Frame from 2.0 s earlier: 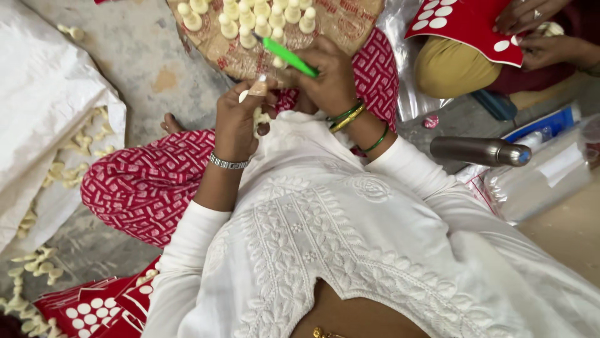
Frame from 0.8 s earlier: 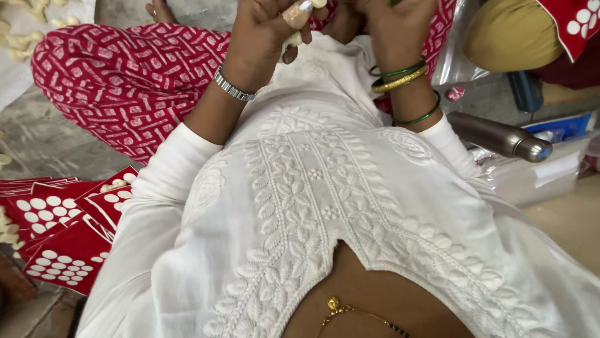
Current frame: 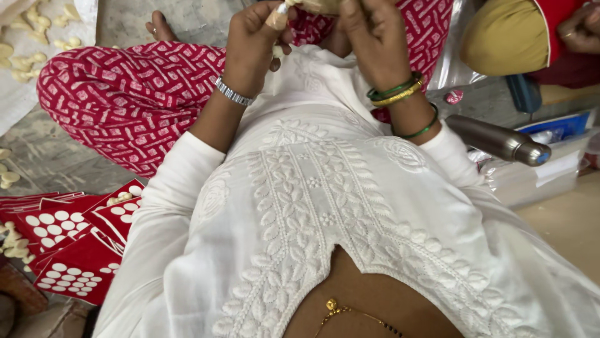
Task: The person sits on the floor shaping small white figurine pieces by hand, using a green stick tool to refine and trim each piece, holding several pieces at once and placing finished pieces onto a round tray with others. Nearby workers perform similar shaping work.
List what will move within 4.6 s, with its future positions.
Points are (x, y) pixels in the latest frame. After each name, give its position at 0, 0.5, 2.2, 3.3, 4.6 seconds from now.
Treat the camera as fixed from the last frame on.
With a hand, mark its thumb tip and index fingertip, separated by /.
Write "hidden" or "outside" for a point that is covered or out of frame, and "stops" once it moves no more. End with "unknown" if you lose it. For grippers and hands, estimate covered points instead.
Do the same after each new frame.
green craft knife: (334, 14) (318, 12) (322, 25) outside (335, 4)
white chess pawn: (292, 4) (289, 2) (297, 26) hidden hidden
white chess pawn: (277, 51) (271, 47) hidden hidden (281, 0)
left hand: (286, 8)/(294, 17) (279, 5)/(288, 20) outside outside (280, 7)/outside
right hand: (344, 8)/(338, 8) (335, 32)/(324, 10) (289, 34)/(300, 30) outside (341, 14)/(335, 3)

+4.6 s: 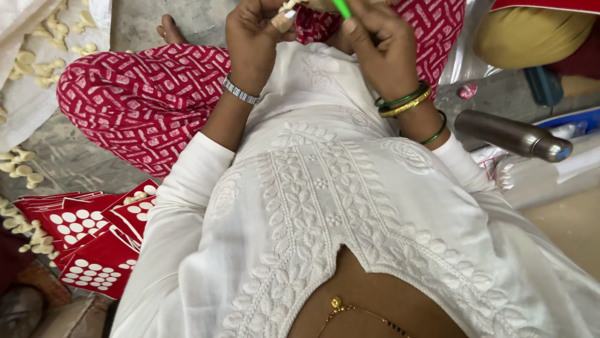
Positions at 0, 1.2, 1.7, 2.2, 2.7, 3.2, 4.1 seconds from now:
green craft knife: (342, 8) (323, 13) (323, 17) (326, 13) (328, 15) (325, 12) outside
white chess pawn: (290, 6) (287, 3) outside outside outside outside outside
left hand: (288, 12)/(287, 3) (275, 5)/(283, 7) (278, 4)/(285, 7) (282, 5)/(289, 8) (280, 10)/(290, 3) (280, 3)/(289, 9) outside
right hand: (348, 19)/(342, 8) (336, 35)/(331, 8) (336, 38)/(329, 14) (338, 36)/(329, 14) (341, 36)/(334, 11) (338, 32)/(330, 6) outside

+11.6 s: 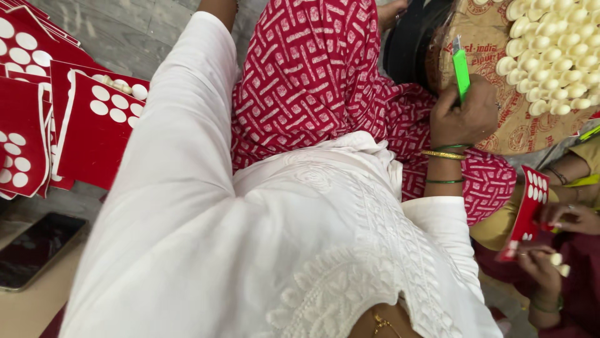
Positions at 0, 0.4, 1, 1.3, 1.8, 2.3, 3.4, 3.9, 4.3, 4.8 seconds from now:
green craft knife: (461, 71) (443, 69) (433, 158) (434, 165) (456, 159) (452, 145) hidden (472, 163) (465, 152) (458, 140)
handful of white chess pawns: hidden outside (381, 145) (376, 154) (361, 145) (377, 109) (441, 128) (400, 134) (375, 121) (385, 129)
white chess pawn: hidden hidden (416, 118) (408, 129) (407, 146) hidden hidden hidden hidden hidden
white chess pawn: hidden hidden hidden hidden hidden hidden (454, 122) (438, 133) (410, 114) (430, 119)
right hand: (456, 84)/(463, 79) (443, 84)/(450, 80) (388, 154)/(423, 132) (393, 157)/(421, 144) (430, 150)/(417, 148) (445, 126)/(436, 128) unknown

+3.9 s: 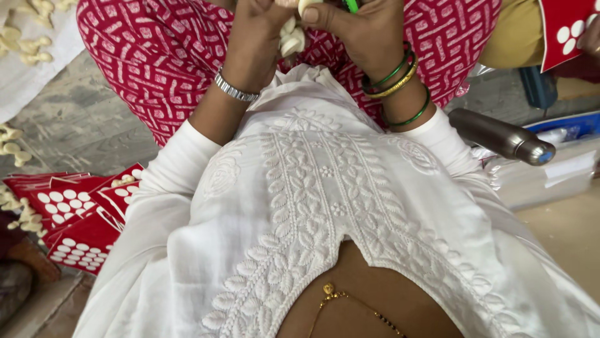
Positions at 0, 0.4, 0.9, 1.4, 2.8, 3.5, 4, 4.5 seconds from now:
green craft knife: (352, 6) outside outside hidden (314, 1) outside outside outside
handful of white chess pawns: (292, 38) (269, 45) (279, 45) (276, 43) (274, 44) (269, 44) stops
white chess pawn: (307, 6) (293, 5) outside outside outside outside stops
left hand: (293, 0)/(299, 8) (282, 14)/(286, 6) (285, 5)/(300, 15) (288, 17)/(296, 5) (278, 4)/(281, 12) (275, 2)/(276, 11) outside/(271, 10) outside/(268, 9)

